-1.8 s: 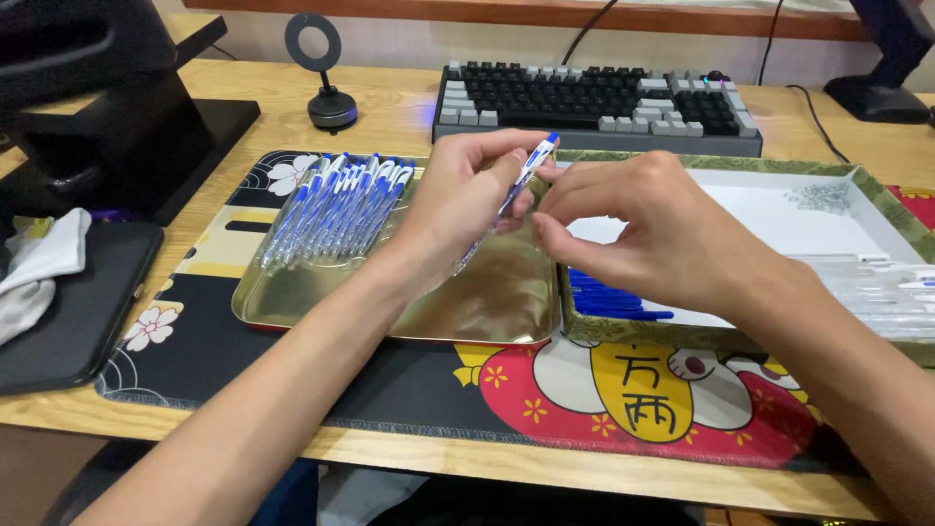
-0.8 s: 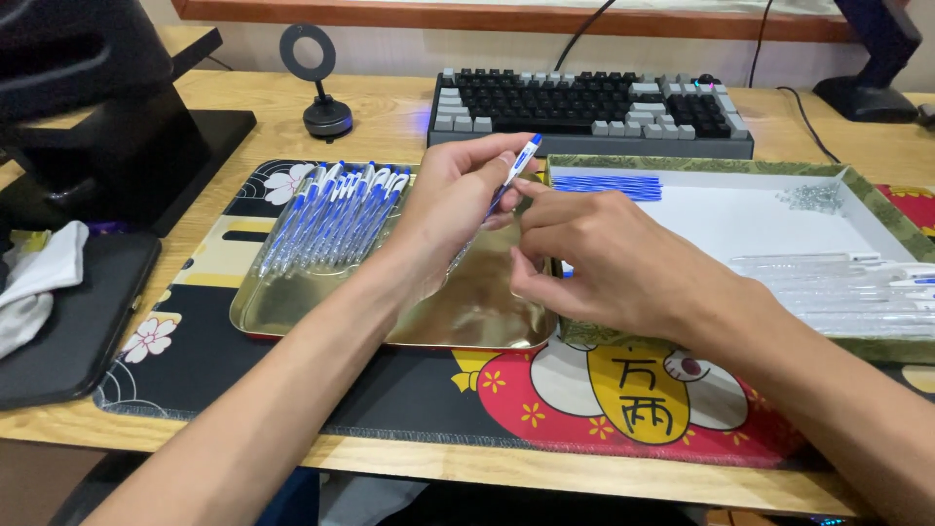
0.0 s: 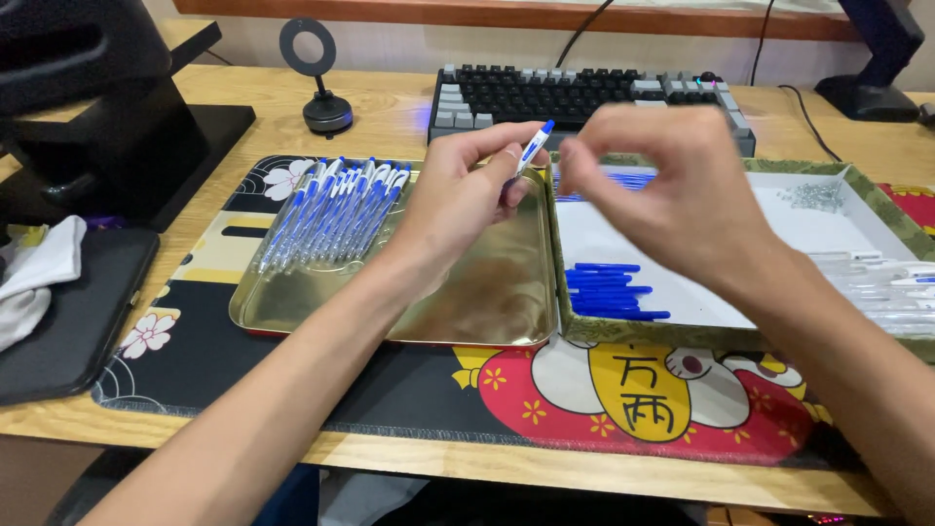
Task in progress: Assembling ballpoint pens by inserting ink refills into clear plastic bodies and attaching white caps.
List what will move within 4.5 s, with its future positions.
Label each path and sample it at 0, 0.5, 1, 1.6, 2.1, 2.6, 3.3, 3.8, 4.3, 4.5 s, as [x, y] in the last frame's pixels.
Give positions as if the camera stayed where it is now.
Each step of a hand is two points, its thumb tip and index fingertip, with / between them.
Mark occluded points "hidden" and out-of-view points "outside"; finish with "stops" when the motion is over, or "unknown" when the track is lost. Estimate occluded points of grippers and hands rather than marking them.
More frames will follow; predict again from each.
clear pen barrel with white clip: [520, 168] [566, 173] [553, 170] [539, 167] [518, 187] [533, 194] [518, 168] [507, 204] stops
blue pen plunger: [548, 127] [588, 161] [647, 120] [596, 269] [603, 268] [603, 268] [603, 268] [603, 268] [603, 268] hidden
blue ink refill: hidden hidden hidden hidden hidden [584, 227] [619, 158] [613, 171] [596, 171] [597, 176]
left hand: [518, 149]/[545, 125] [577, 179]/[593, 158] [553, 174]/[563, 189] [548, 169]/[550, 186] [557, 185]/[553, 190] [559, 207]/[593, 200] [553, 183]/[549, 138] [543, 180]/[543, 172] stops
right hand: [560, 146]/[565, 186] [589, 149]/[579, 152] [676, 112]/[670, 106] [618, 273]/[599, 270] [616, 243]/[603, 255] [596, 242]/[577, 238] [671, 179]/[654, 190] [665, 189]/[659, 181] [630, 170]/[627, 162] [634, 186]/[631, 172]

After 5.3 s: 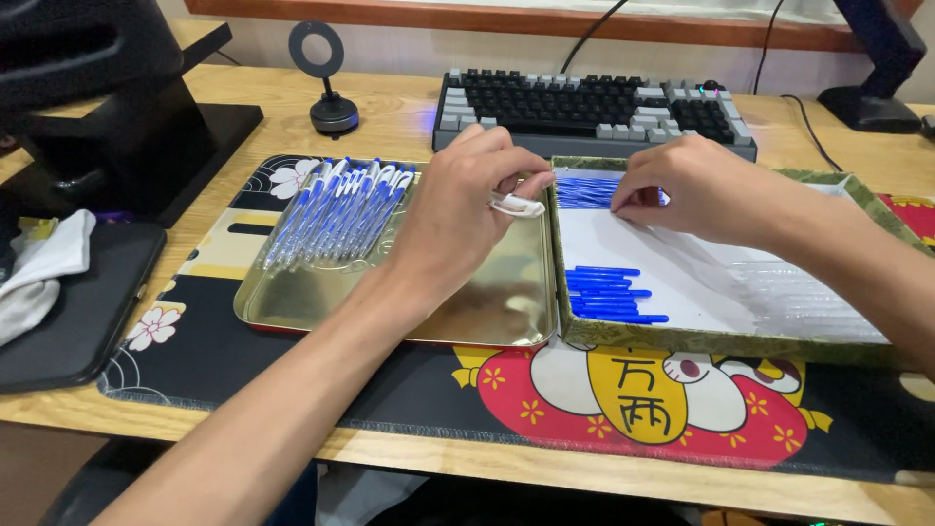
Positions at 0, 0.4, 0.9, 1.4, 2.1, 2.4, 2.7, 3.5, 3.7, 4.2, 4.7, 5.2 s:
clear pen barrel with white clip: [513, 206] [513, 205] [516, 207] [526, 217] [520, 211] [521, 210] [531, 220] [789, 223] [855, 292] hidden hidden hidden
clear pen barrel with white clip: hidden hidden hidden hidden hidden hidden hidden hidden hidden hidden [437, 252] [414, 271]
left hand: [552, 177]/[547, 177] [550, 178]/[548, 178] [552, 182]/[551, 178] [580, 209]/[575, 206] [564, 208]/[562, 209] [563, 204]/[559, 207] [563, 209]/[557, 216] [561, 205]/[573, 180] [564, 207]/[578, 184] [524, 187]/[532, 189] [386, 214]/[403, 205] [469, 276]/[448, 240]
right hand: [619, 215]/[614, 214] [621, 209]/[620, 210] [627, 214]/[627, 217] [592, 207]/[575, 200] [812, 191]/[821, 181] [822, 171]/[829, 166] [638, 180]/[624, 164] [856, 236]/[826, 213] [932, 295]/[893, 277] [921, 241]/[892, 221] [712, 173]/[692, 179] [678, 190]/[663, 203]

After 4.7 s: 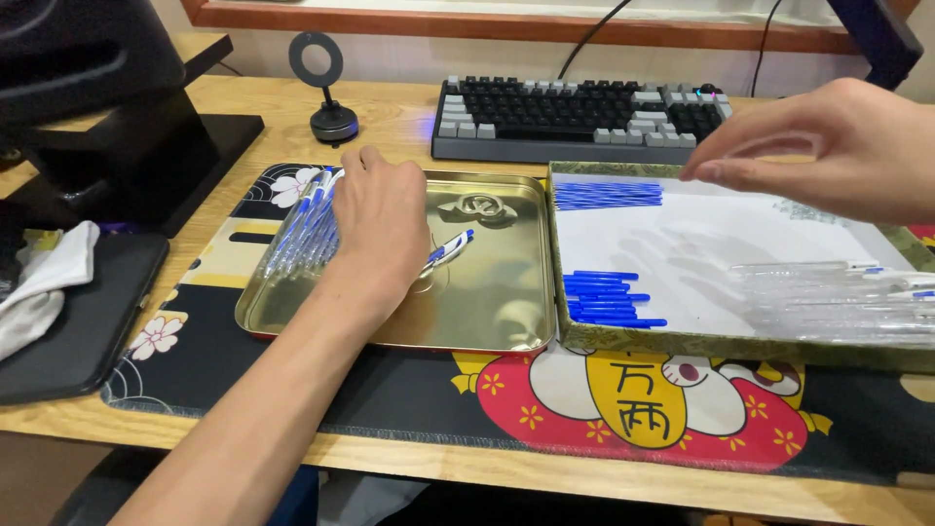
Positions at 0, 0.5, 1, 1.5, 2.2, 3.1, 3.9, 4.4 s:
clear pen barrel with white clip: [435, 257] [412, 276] [525, 198] [536, 189] [533, 177] [525, 175] [528, 177] [546, 214]
blue pen plunger: [469, 234] [470, 236] [566, 178] [582, 139] [592, 133] [652, 173] [602, 277] [601, 276]
left hand: [384, 221]/[401, 211] [466, 281]/[445, 245] [533, 185]/[548, 201] [544, 197]/[569, 149] [536, 189]/[568, 141] [516, 181]/[554, 172] [521, 184]/[550, 167] [529, 222]/[580, 213]
right hand: [705, 175]/[686, 181] [671, 192]/[658, 205] [580, 228]/[578, 251] [551, 243]/[541, 247] [592, 158]/[580, 166] [693, 174]/[675, 161] [622, 296]/[608, 290] [599, 248]/[582, 234]

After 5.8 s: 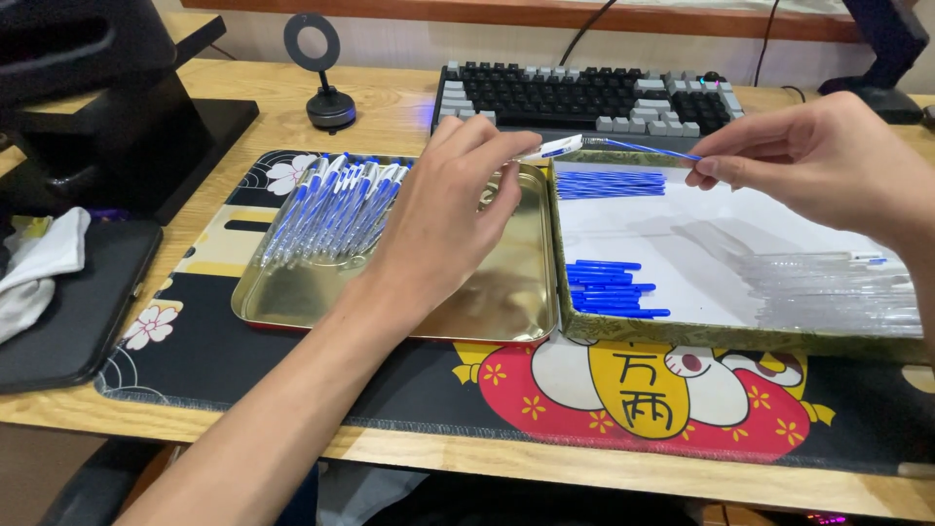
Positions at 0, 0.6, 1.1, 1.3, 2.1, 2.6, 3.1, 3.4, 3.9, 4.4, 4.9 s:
clear pen barrel with white clip: [535, 152] [523, 145] [518, 156] [526, 168] [511, 160] [513, 163] [517, 166] [515, 168] [515, 168] [533, 177] [518, 172]
blue ink refill: [650, 150] [660, 139] [616, 172] [607, 176] [611, 164] [606, 171] hidden hidden hidden hidden hidden
left hand: [515, 171]/[541, 143] [510, 166]/[534, 135] [565, 190]/[501, 199] [555, 187]/[500, 209] [537, 169]/[499, 201] [537, 168]/[488, 202] [541, 176]/[507, 201] [541, 177]/[493, 206] [539, 176]/[488, 203] [562, 195]/[537, 212] [557, 195]/[492, 215]
right hand: [706, 168]/[690, 168] [716, 161]/[702, 162] [672, 187]/[656, 181] [665, 192]/[645, 188] [664, 161]/[660, 155] [646, 170]/[646, 162] [631, 202]/[621, 196] [617, 205]/[606, 199] [604, 206]/[594, 203] [564, 212]/[555, 200] [713, 169]/[715, 162]

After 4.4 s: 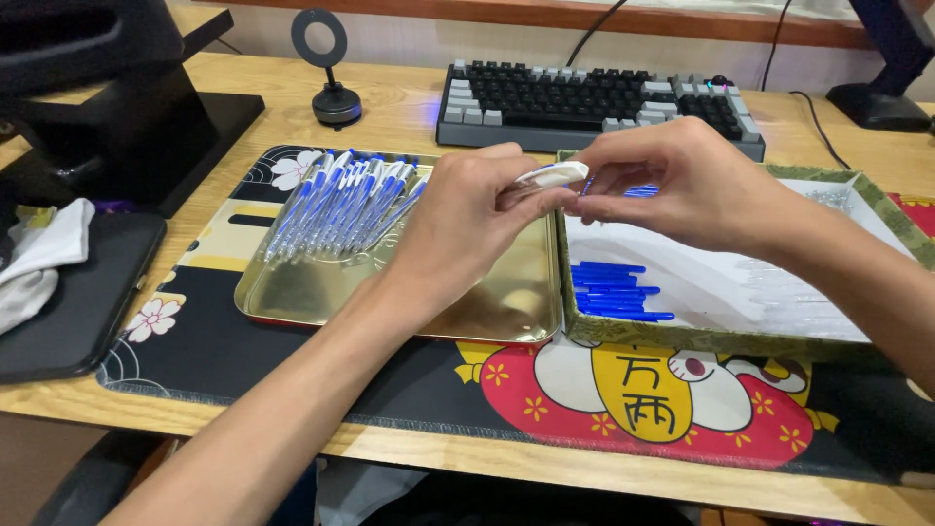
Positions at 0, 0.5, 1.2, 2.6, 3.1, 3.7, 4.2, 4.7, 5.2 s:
clear pen barrel with white clip: [541, 177] [526, 172] [548, 187] [876, 290] hidden hidden hidden hidden hidden
clear pen barrel with white clip: [394, 215] [394, 215] [394, 215] [394, 215] [394, 215] [445, 189] [511, 175] [520, 182] [540, 179]
blue pen plunger: hidden hidden hidden hidden hidden [463, 169] [556, 131] [569, 136] [592, 144]
left hand: [570, 196]/[544, 212] [565, 195]/[499, 214] [557, 204]/[515, 231] [547, 218]/[564, 203] [519, 196]/[539, 189] [425, 199]/[408, 220] [512, 154]/[539, 170] [527, 160]/[556, 178] [530, 164]/[559, 181]
right hand: [571, 213]/[562, 201] [721, 173]/[724, 166] [794, 159]/[808, 153] unknown

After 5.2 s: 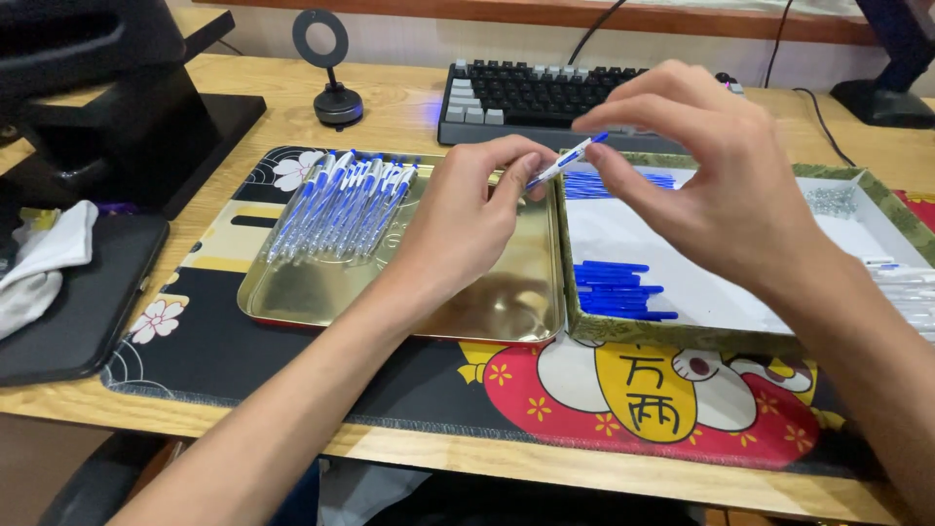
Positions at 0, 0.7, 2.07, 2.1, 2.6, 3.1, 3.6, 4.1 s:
clear pen barrel with white clip: [549, 171] [574, 172] [529, 178] [530, 179] [558, 210] [527, 171] [536, 164] [515, 159]
blue pen plunger: [599, 137] [641, 147] [605, 267] stops
blue ink refill: hidden hidden hidden hidden [602, 227] [640, 172] [616, 186] [625, 170]
left hand: [537, 157]/[566, 175] [581, 182]/[591, 192] [555, 173]/[553, 189] [558, 176]/[558, 185] [556, 213]/[562, 201] [520, 185]/[535, 157] [569, 203]/[570, 168] [540, 168]/[500, 199]
right hand: [588, 148]/[581, 131] [664, 138]/[659, 128] [625, 263]/[602, 260] [624, 251]/[602, 251] [592, 245]/[577, 219] [685, 192]/[665, 192] [668, 201]/[650, 203] [688, 176]/[693, 170]

